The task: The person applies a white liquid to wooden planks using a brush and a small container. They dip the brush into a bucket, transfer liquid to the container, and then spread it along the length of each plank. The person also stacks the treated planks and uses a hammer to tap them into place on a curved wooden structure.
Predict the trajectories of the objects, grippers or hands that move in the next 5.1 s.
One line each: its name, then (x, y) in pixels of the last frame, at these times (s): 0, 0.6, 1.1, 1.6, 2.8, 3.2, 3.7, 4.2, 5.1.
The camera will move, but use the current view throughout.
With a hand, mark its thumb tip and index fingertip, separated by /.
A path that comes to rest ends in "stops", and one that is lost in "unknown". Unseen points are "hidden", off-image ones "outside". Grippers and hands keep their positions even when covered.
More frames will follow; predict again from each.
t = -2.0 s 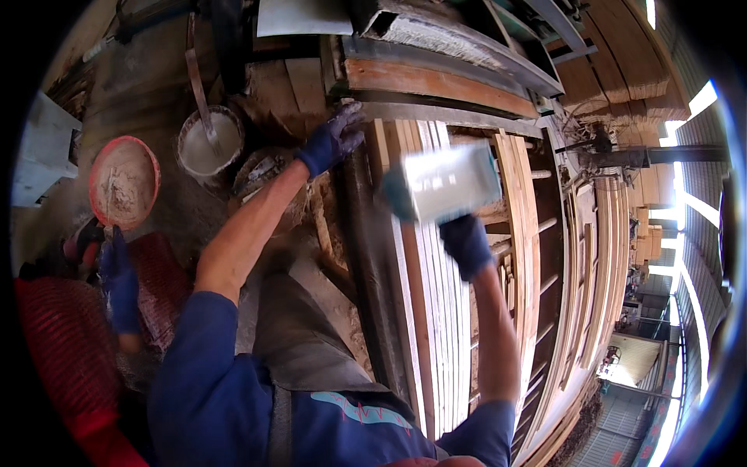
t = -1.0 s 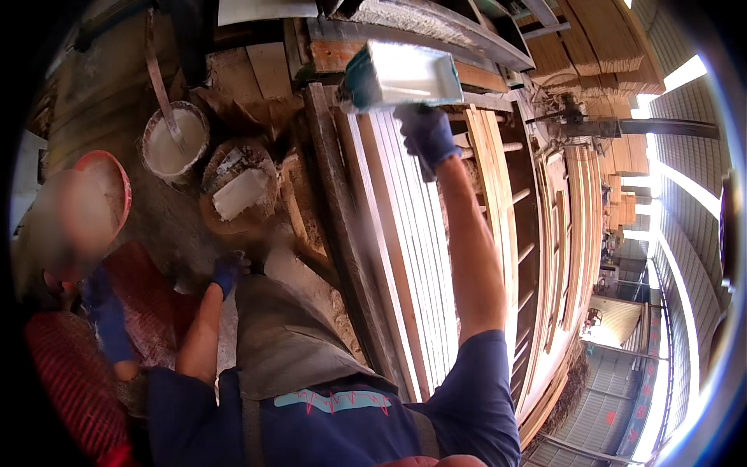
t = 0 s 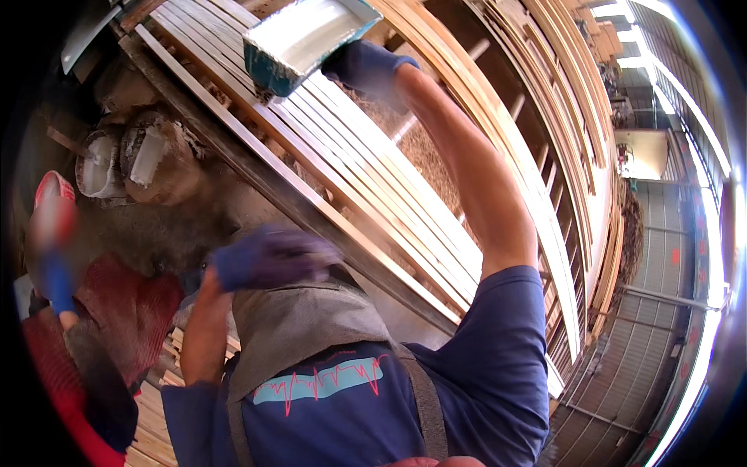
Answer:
teal glue applicator box with roller: (306, 41) (404, 139) (409, 154) (404, 151) (427, 162) (381, 127) (474, 265) (530, 316) (553, 353)
left hand: (320, 270)/(333, 257) (489, 225)/(491, 223) (468, 193)/(465, 191) (507, 236)/(501, 228) (506, 296)/(503, 264) (509, 296)/(507, 264) (518, 324)/(523, 304) (528, 353)/(532, 338) (496, 398)/(492, 394)
right hand: (325, 69)/(327, 73) (415, 180)/(408, 175) (418, 192)/(408, 184) (424, 181)/(416, 178) (435, 193)/(429, 186) (381, 146)/(384, 147) (490, 263)/(485, 257) (525, 325)/(520, 319) (552, 360)/(550, 356)

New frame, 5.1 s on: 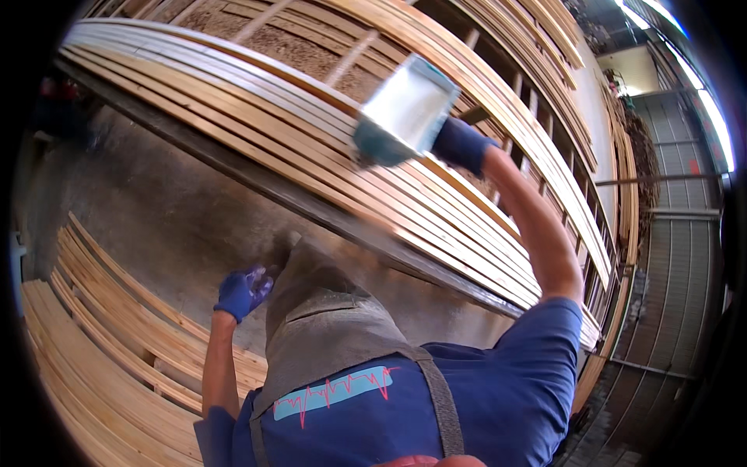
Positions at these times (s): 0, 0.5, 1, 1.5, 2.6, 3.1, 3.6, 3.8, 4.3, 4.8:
teal glue applicator box with roller: (405, 112) (503, 200) (566, 267) (580, 293) (599, 322) (601, 325) (604, 332) (604, 332) (601, 333) (598, 337)
left hand: (270, 283)/(263, 273) (372, 344)/(363, 339) (437, 370)/(432, 365) (486, 369)/(480, 368) (528, 370)/(525, 370) (531, 379)/(529, 379) (539, 374)/(537, 374) (544, 372)/(541, 371) (533, 380)/(532, 380) (539, 372)/(537, 371)
right hand: (425, 140)/(416, 134) (512, 221)/(501, 215) (565, 277)/(564, 267) (581, 302)/(579, 296) (599, 329)/(599, 324) (601, 330)/(601, 327) (604, 337)/(605, 333) (604, 338)/(604, 337) stops

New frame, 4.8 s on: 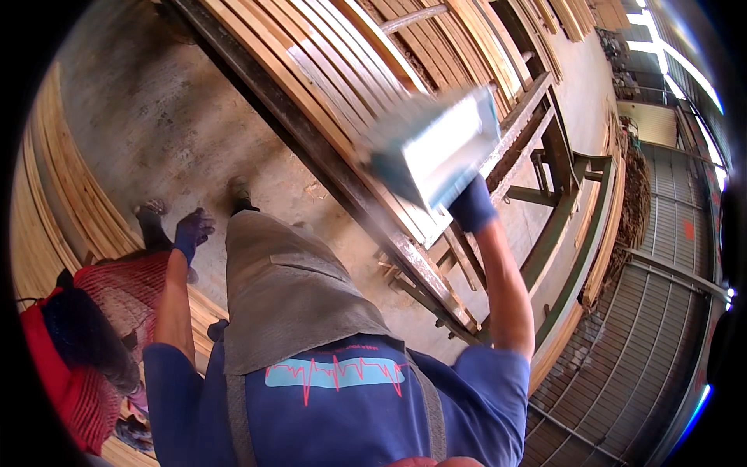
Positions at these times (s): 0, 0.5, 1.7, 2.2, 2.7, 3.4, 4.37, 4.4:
teal glue applicator box with roller: (434, 149) (486, 257) (477, 265) (420, 166) outside (440, 153) hidden hidden
left hand: (201, 211)/(208, 216) (286, 165)/(281, 146) (315, 119)/(319, 112) (251, 77)/(247, 63) (161, 100)/(161, 94) outside unknown
right hand: (445, 168)/(439, 147) (481, 282)/(484, 270) (476, 289)/(477, 281) (417, 196)/(422, 183) outside (438, 173)/(446, 159) unknown

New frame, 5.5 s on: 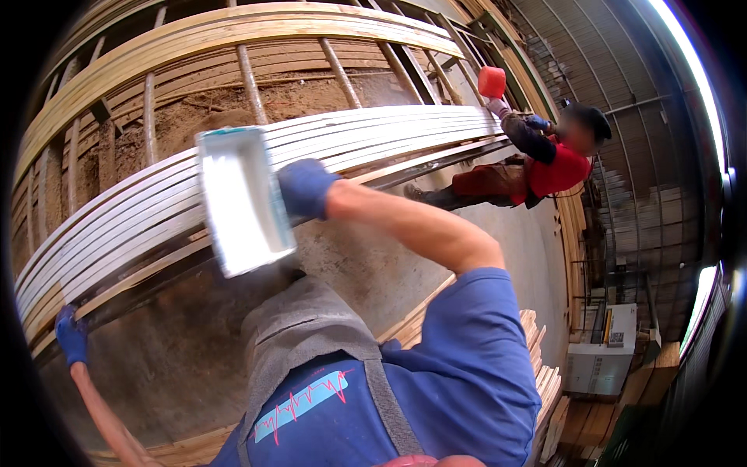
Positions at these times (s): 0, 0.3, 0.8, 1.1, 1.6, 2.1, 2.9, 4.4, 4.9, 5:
teal glue applicator box with roller: (244, 201) (400, 151) (478, 143) (411, 147) (114, 212) hidden hidden (155, 253) (39, 285) hidden
left hand: (78, 322)/(70, 309) (74, 325)/(69, 313) (83, 324)/(74, 312) (89, 321)/(80, 309) (68, 306)/(64, 302) (146, 423)/(145, 422) (82, 423)/(82, 421) (89, 414)/(92, 415) (109, 433)/(112, 433) (111, 440)/(117, 441)
right hand: (282, 204)/(285, 196) (424, 161)/(426, 161) (479, 140)/(478, 136) (391, 145)/(385, 135) (125, 221)/(121, 208) unknown

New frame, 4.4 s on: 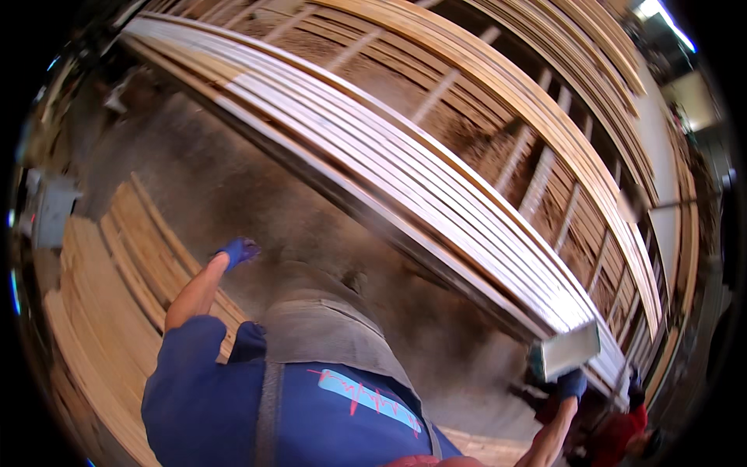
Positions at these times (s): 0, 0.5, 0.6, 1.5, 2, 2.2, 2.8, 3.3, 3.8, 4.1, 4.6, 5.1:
teal glue applicator box with roller: (564, 353) (466, 219) (413, 172) (171, 32) (159, 32) (157, 47) (304, 100) (214, 28) (157, 20) (150, 22) (160, 46) (172, 56)
left hand: (259, 249)/(259, 252) (242, 271)/(243, 274) (231, 273)/(234, 279) (171, 194)/(174, 193) (156, 188)/(158, 190) (159, 165)/(161, 169) (167, 163)/(170, 166) (166, 183)/(170, 181) (154, 163)/(157, 163) (145, 175)/(148, 176) (143, 172)/(146, 175) (139, 158)/(142, 164)
right hand: (556, 372)/(564, 369) (493, 252)/(495, 241) (456, 210)/(460, 199) (190, 35)/(192, 33) (166, 43)/(172, 42) (183, 68)/(187, 70) (353, 163)/(367, 159) (256, 44)/(263, 42) (168, 21)/(173, 18) (153, 27)/(158, 24) (192, 58)/(198, 54) (201, 72)/(209, 71)

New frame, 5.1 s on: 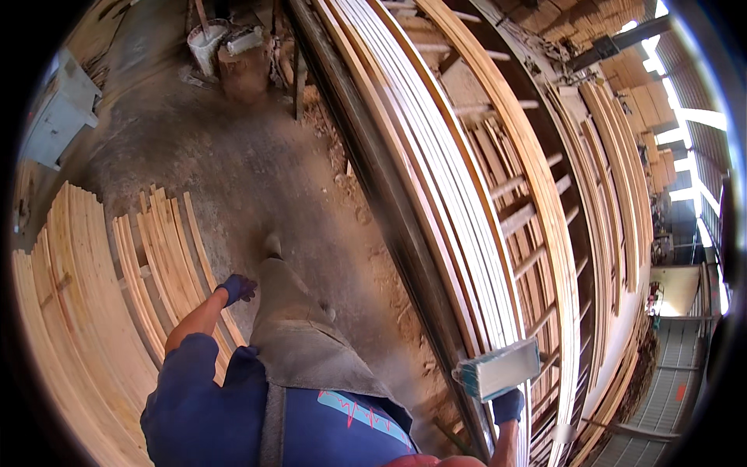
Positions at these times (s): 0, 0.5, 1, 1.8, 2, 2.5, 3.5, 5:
teal glue applicator box with roller: (498, 370) (421, 111) outside outside outside (247, 31) (246, 13) hidden
left hand: (256, 283)/(256, 289) (212, 239)/(217, 240) (208, 202)/(212, 206) (190, 189)/(195, 195) (171, 148)/(177, 153) (155, 161)/(160, 169) outside outside
right hand: (494, 391)/(497, 390) (436, 151)/(438, 144) (350, 10)/(356, 7) outside (271, 8)/(272, 9) (259, 53)/(261, 54) (296, 118)/(298, 126) (410, 69)/(411, 80)

